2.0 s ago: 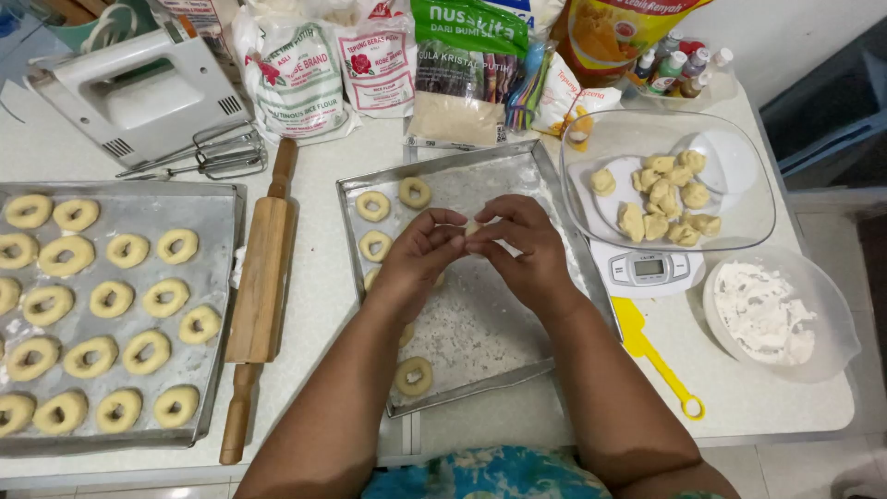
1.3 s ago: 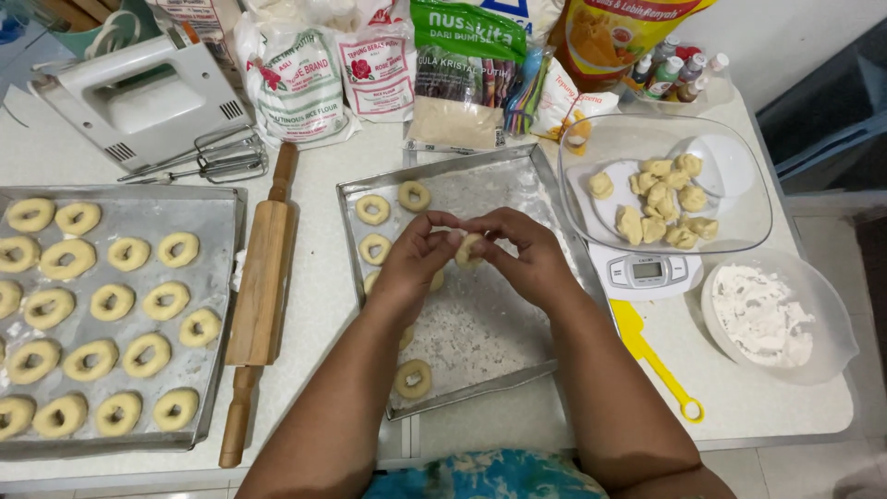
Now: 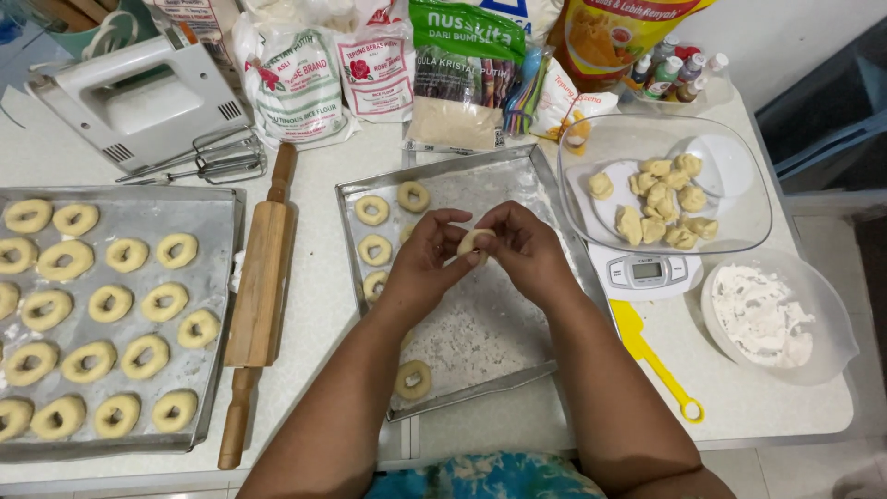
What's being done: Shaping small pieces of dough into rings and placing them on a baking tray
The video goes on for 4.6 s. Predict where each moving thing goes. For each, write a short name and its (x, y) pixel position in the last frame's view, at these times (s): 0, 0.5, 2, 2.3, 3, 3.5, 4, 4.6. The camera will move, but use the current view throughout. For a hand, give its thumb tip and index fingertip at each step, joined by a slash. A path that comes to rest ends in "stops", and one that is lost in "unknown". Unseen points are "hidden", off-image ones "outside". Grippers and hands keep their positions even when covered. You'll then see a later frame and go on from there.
pale dough ring: (475, 245) (469, 247) (457, 227) (462, 232) (471, 245) (464, 246) (470, 247) (474, 240)
left hand: (482, 259)/(470, 218) (455, 239)/(456, 223) (459, 243)/(444, 207) (462, 246)/(448, 210) (460, 239)/(451, 212) (446, 232)/(445, 217) (458, 237)/(455, 218) (452, 238)/(450, 211)
right hand: (477, 236)/(481, 224) (472, 234)/(466, 223) (462, 248)/(467, 240) (465, 253)/(479, 225) (463, 255)/(463, 215) (466, 240)/(466, 227) (466, 246)/(467, 228) (482, 230)/(473, 214)

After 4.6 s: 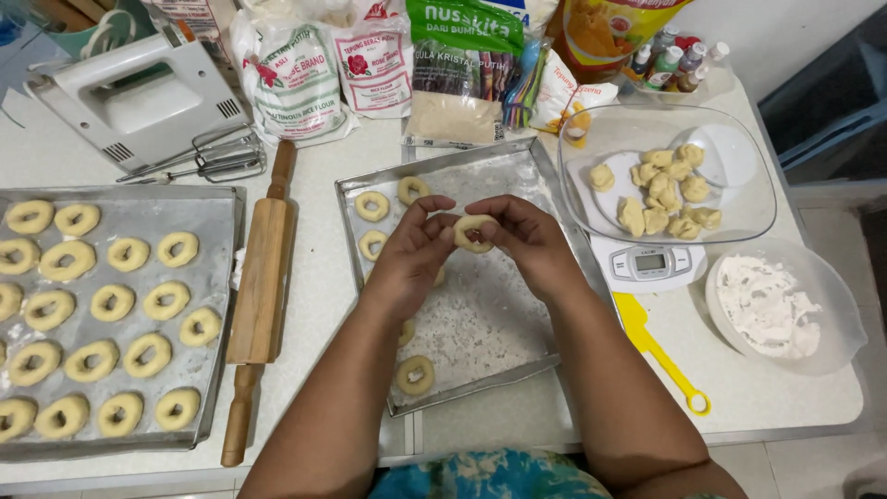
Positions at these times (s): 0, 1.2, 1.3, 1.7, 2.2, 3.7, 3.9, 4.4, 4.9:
pale dough ring: (474, 233) (466, 234) (471, 236) (476, 228) (438, 311) stops
small piece of pale dough: (601, 176) (601, 176) (601, 176) (601, 176) (601, 176) (612, 167) (544, 182) (458, 226) (472, 231)
left hand: (452, 232)/(449, 204) (450, 222)/(454, 209) (461, 227)/(463, 211) (445, 215)/(441, 196) (377, 196)/(388, 184) (394, 200)/(403, 186) (422, 204)/(438, 193) (461, 230)/(454, 205) (475, 244)/(470, 216)
right hand: (482, 222)/(473, 207) (464, 235)/(465, 211) (467, 231)/(468, 209) (475, 227)/(475, 202) (442, 323)/(428, 321) (614, 181)/(618, 161) (539, 196)/(553, 161) (466, 243)/(472, 203) (483, 230)/(488, 207)

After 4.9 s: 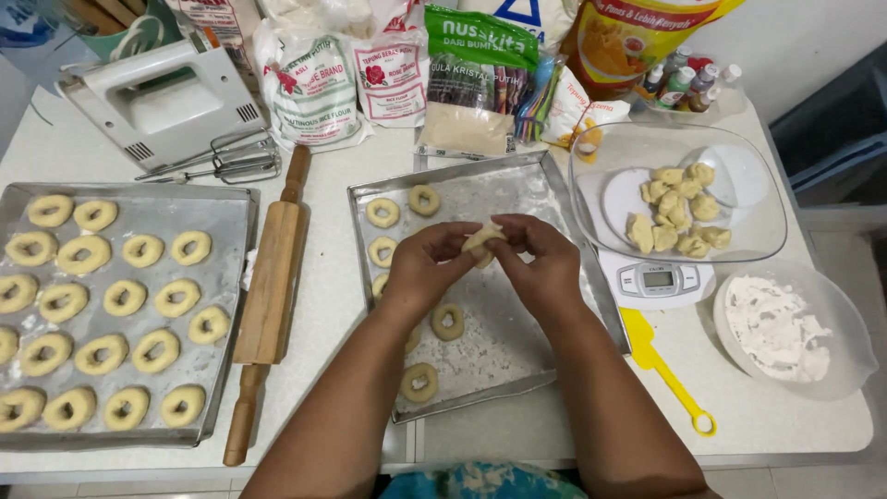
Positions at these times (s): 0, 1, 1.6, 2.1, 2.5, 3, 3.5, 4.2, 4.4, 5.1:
left hand: (485, 254)/(480, 226) (463, 241)/(469, 221) (467, 245)/(460, 232) (486, 245)/(479, 239) (469, 247)/(466, 232) (481, 253)/(477, 229) (466, 242)/(484, 230) (471, 248)/(473, 234) (469, 242)/(483, 235) (476, 240)/(478, 227)
right hand: (492, 241)/(499, 218) (475, 258)/(472, 238) (482, 259)/(475, 226) (506, 235)/(490, 235) (479, 250)/(473, 239) (493, 251)/(475, 243) (501, 240)/(491, 242) (475, 254)/(475, 248) (489, 249)/(483, 253) (491, 245)/(490, 246)

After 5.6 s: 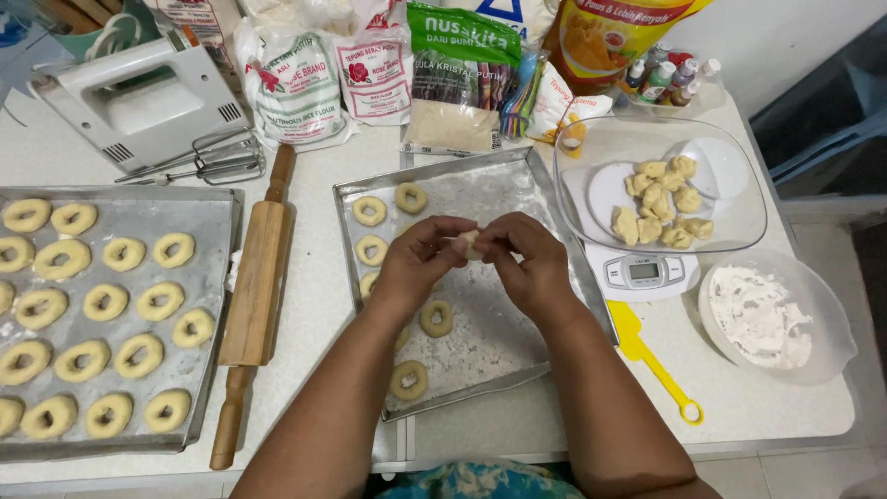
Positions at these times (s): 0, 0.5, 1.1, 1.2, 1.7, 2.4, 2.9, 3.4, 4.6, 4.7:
right hand: (483, 237)/(481, 236) (476, 240)/(473, 239) (482, 234)/(478, 236) (481, 234)/(478, 238) (481, 236)/(476, 237) (485, 232)/(479, 229) (470, 244)/(481, 225) (477, 240)/(481, 235) (468, 249)/(474, 214) (470, 246)/(473, 225)

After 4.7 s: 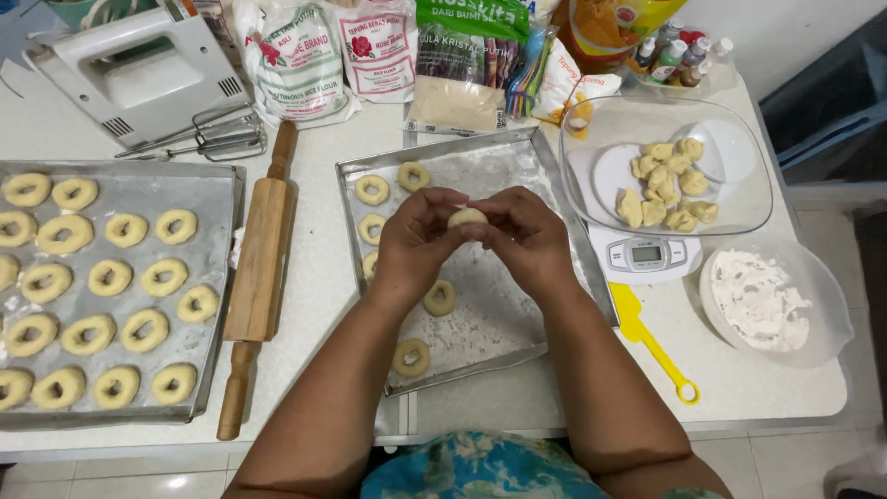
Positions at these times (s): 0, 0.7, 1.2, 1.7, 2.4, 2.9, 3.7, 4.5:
small piece of pale dough: (467, 219) (507, 243) (513, 284) (528, 316) (522, 295) (510, 288) (519, 285) (518, 292)
left hand: (480, 228)/(467, 200) (509, 250)/(503, 239) (522, 281)/(515, 274) (545, 335)/(529, 313) (527, 310)/(516, 291) (495, 287)/(498, 296) (512, 287)/(506, 295) (515, 306)/(506, 311)
right hand: (472, 226)/(476, 205) (508, 257)/(516, 242) (531, 299)/(529, 252) (535, 290)/(530, 300) (517, 304)/(521, 272) (504, 294)/(512, 295) (529, 291)/(524, 298) (534, 293)/(532, 304)

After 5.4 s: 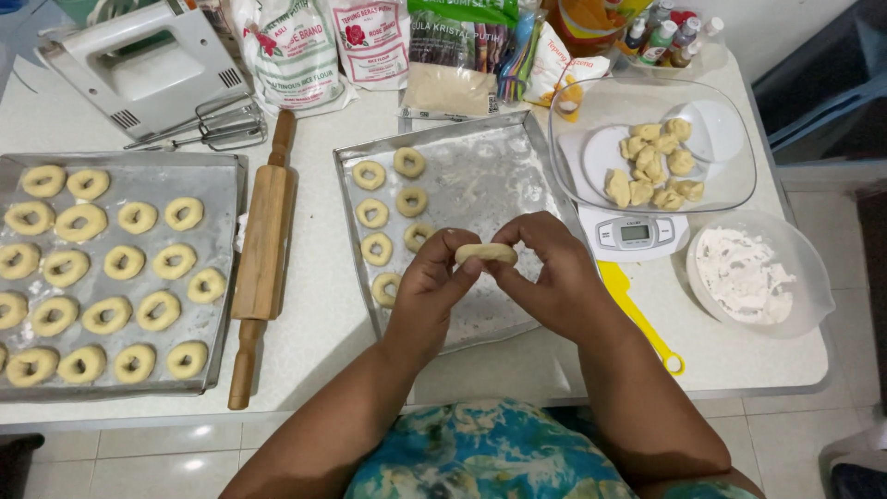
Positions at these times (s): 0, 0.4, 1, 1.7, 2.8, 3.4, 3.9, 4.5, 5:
small piece of pale dough: (486, 255) (497, 258) (484, 253) (480, 246) (490, 256) (499, 252) (496, 252) (485, 230) (491, 251)
left hand: (476, 257)/(476, 260) (495, 257)/(494, 258) (490, 248)/(483, 263) (474, 230)/(478, 250) (478, 241)/(484, 258) (483, 241)/(488, 268) (493, 249)/(484, 266) (472, 230)/(487, 238) (492, 252)/(489, 249)
right hand: (495, 258)/(492, 243) (501, 252)/(495, 218) (486, 252)/(493, 191) (494, 264)/(487, 203) (496, 258)/(495, 242) (509, 236)/(504, 232) (504, 235)/(499, 234) (482, 260)/(481, 242) (495, 244)/(490, 214)

